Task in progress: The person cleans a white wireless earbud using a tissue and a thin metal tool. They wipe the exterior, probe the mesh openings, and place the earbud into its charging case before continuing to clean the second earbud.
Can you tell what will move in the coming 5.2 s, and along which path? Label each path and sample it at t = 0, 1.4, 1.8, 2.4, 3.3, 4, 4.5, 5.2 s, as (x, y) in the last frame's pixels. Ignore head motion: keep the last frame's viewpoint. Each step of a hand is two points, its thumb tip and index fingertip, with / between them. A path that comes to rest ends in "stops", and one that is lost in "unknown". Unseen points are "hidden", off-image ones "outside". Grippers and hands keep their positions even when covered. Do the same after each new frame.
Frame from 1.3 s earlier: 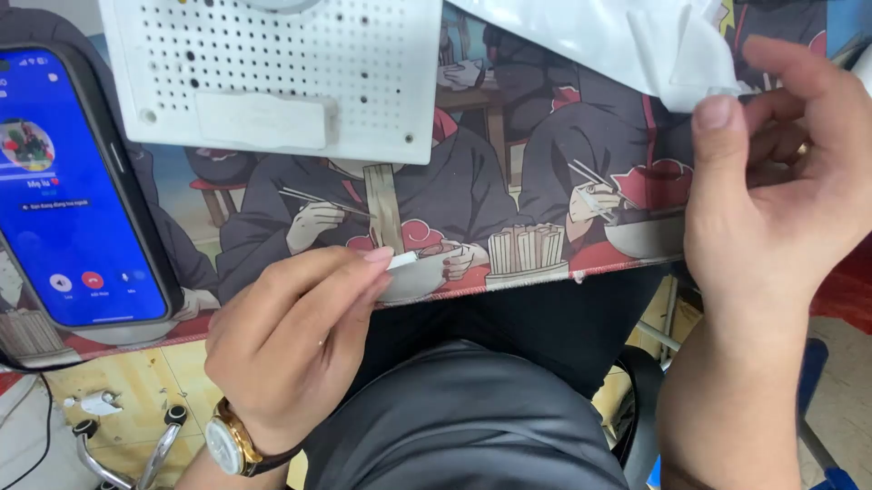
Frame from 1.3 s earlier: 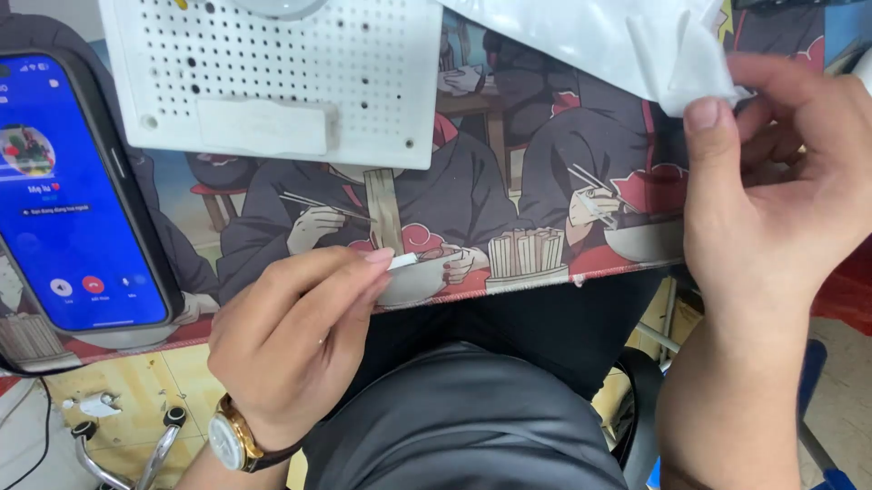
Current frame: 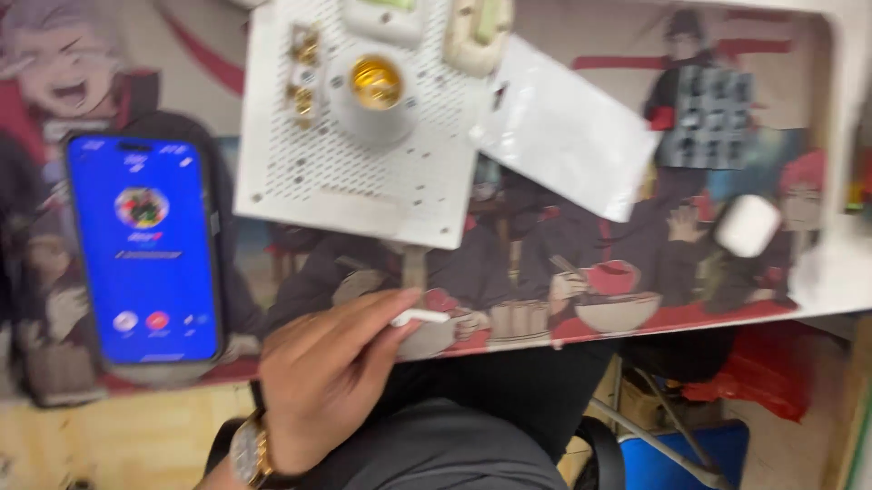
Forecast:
white wireless earbud: (417, 316) (431, 312) (431, 313) (438, 345) hidden (458, 421) (443, 431) (452, 445)
white tissue: hidden hidden hidden (484, 334) (475, 419) (501, 401) (466, 427) (471, 431)
left hand: (403, 322)/(411, 297) (431, 328)/(421, 299) (431, 330)/(417, 308) (433, 358)/(429, 323) (448, 409)/(450, 381) (426, 446)/(441, 437) (438, 450)/(448, 441) (440, 452)/(428, 435)

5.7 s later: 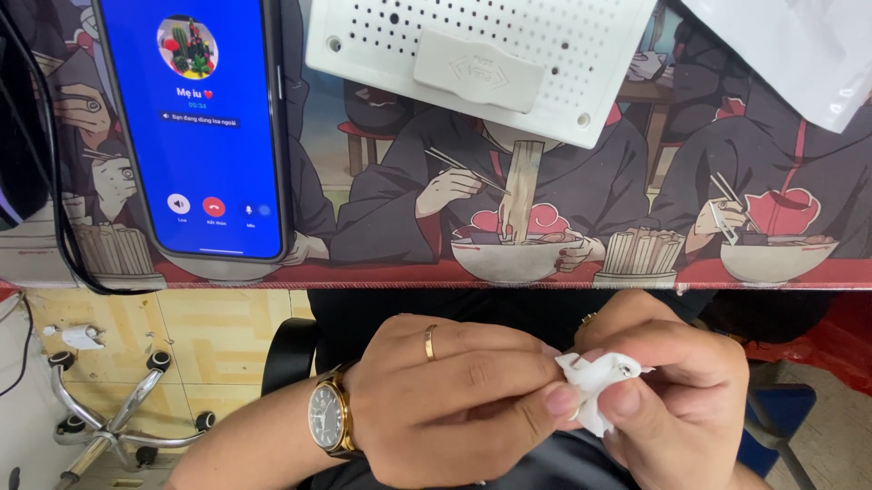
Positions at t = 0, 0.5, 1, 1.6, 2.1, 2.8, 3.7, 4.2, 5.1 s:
white wireless earbud: (599, 381) (581, 377) (556, 323) (608, 401) (596, 418) (600, 420) (606, 412) stops
white tissue: (595, 381) (574, 355) (519, 250) stops
thin metal tool: (723, 222) (723, 222) (707, 294) (685, 395) (654, 411) (661, 416) (657, 421) (669, 430) (660, 428)
left hand: (567, 385)/(556, 376) (577, 408)/(552, 373) (561, 350)/(552, 298) (593, 429)/(599, 398) (580, 444)/(585, 413) (570, 442)/(593, 417) (536, 465)/(601, 427) (554, 454)/(599, 429) (548, 453)/(596, 425)
right hand: (620, 391)/(596, 361) (600, 357)/(576, 340) (711, 238)/(729, 245) (698, 404)/(688, 378) (664, 440)/(663, 397) (670, 434)/(669, 397) (684, 425)/(661, 395) (683, 471)/(650, 410) (694, 474)/(677, 409)

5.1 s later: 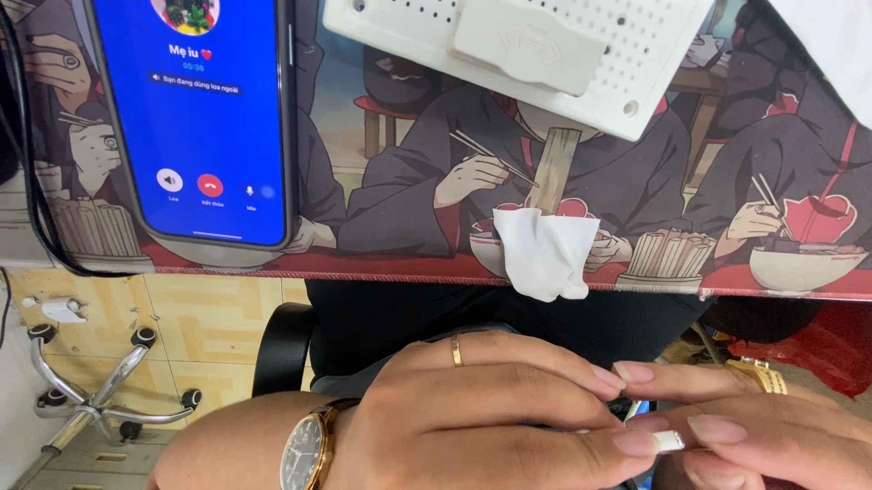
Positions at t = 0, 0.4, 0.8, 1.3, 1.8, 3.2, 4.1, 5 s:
white wireless earbud: (657, 441) (648, 431) (643, 423) (631, 403) (553, 287) outside hidden (627, 447)
white tissue: (546, 250) (546, 250) (546, 250) (546, 250) (552, 238) outside outside outside
thin metal tool: (689, 444) (683, 433) (683, 428) hidden hidden (687, 255) stops
left hand: (600, 487)/(643, 451) (604, 473)/(640, 442) (629, 440)/(640, 430) (594, 450)/(612, 417) (543, 278)/(548, 252) outside outside outside/(659, 474)
right hand: (712, 486)/(701, 421) (686, 487)/(668, 413) (686, 462)/(660, 402) (761, 429)/(740, 385) (569, 247)/(566, 224) outside/(722, 464) outside (640, 427)/(679, 468)

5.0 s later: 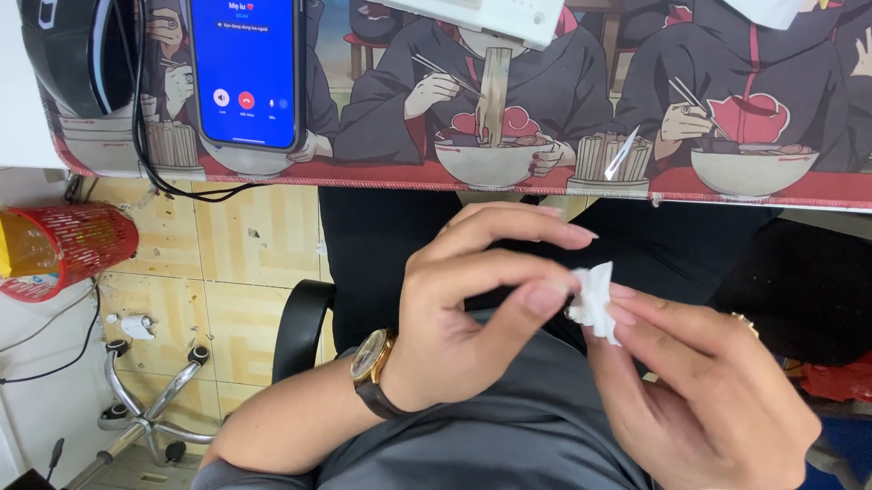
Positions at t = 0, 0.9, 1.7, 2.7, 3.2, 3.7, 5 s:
white wireless earbud: (575, 312) hidden (629, 365) (629, 384) (618, 379) (621, 388) (637, 411)
white tissue: (595, 299) (621, 341) (658, 330) (661, 349) (653, 347) (667, 357) (713, 400)
left hand: (551, 278)/(575, 286) (606, 343)/(618, 340) (626, 343)/(641, 378) (633, 366)/(643, 381) (618, 354)/(628, 378) (630, 368)/(637, 392) (647, 385)/(645, 405)
right hand: (589, 298)/(618, 318) (637, 342)/(616, 323) (691, 326)/(661, 311) (660, 354)/(648, 337) (658, 358)/(639, 339) (659, 369)/(650, 348) (696, 405)/(675, 383)

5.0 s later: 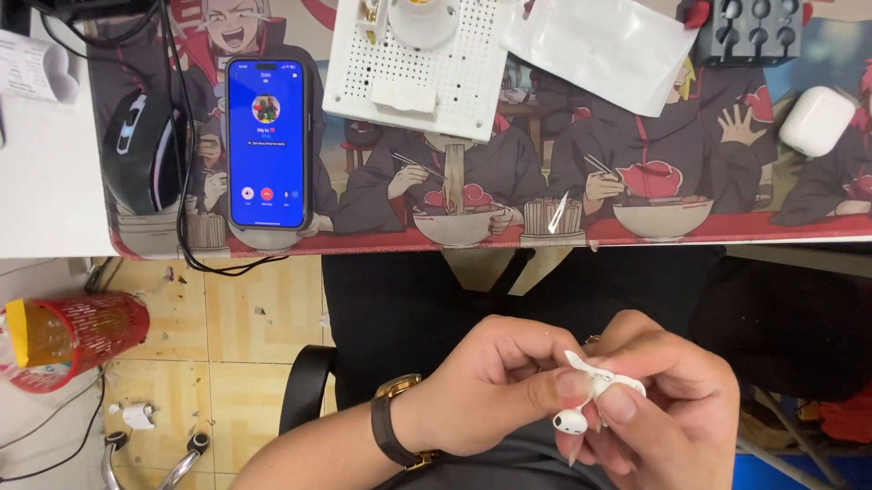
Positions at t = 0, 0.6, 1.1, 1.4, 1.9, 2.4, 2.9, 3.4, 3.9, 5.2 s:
white wireless earbud: (579, 411) (581, 389) (577, 384) (573, 383) (563, 370) (457, 264) (471, 271) (498, 296) (513, 319) (549, 387)
white tissue: (606, 378) (604, 349) (598, 341) (596, 340) (583, 326) (487, 188) stops
thin metal tool: (559, 214) (559, 214) (559, 214) (559, 214) (559, 214) (567, 214) (574, 215) (561, 234) (551, 251) (621, 408)
left hand: (581, 386)/(588, 407) (581, 366)/(592, 383) (578, 361)/(583, 379) (575, 359)/(581, 376) (562, 345)/(571, 365) (465, 258)/(465, 282) (480, 264)/(481, 290) (492, 273)/(505, 317) (508, 292)/(519, 342) (545, 360)/(557, 399)
right hand: (608, 391)/(594, 377) (603, 357)/(595, 346) (600, 351)/(593, 345) (597, 349)/(588, 345) (584, 338)/(578, 329) (538, 209)/(535, 178) (552, 223)/(586, 217) (558, 244)/(577, 228) (589, 227)/(560, 246) (621, 409)/(613, 393)

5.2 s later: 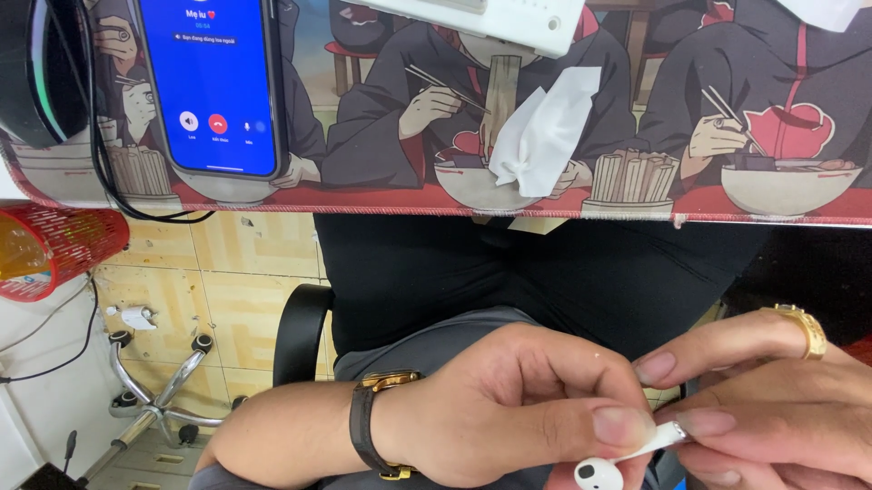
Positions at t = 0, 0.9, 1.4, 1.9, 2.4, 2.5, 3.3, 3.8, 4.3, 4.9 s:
white wireless earbud: (629, 455) (629, 450) (625, 449) (627, 449) (627, 445) (625, 445) (621, 437) (617, 436) (620, 430) (617, 425)
thin metal tool: (683, 431) (684, 429) (682, 431) (678, 438) (678, 433) (680, 433) (676, 422) (671, 425) (675, 417) (670, 412)
left hand: (630, 421)/(636, 466) (627, 415)/(632, 463) (627, 416)/(630, 465) (629, 417)/(631, 462) (629, 409)/(630, 461) (622, 407)/(630, 460) (622, 399)/(623, 453) (619, 399)/(616, 454) (624, 395)/(617, 454) (621, 390)/(611, 445)
right hand: (693, 448)/(689, 430) (683, 431)/(685, 421) (686, 444)/(693, 425) (689, 467)/(649, 368) (657, 463)/(651, 367) (669, 455)/(655, 369) (677, 442)/(638, 363) (677, 440)/(638, 366) (671, 449)/(640, 361) (681, 429)/(642, 357)

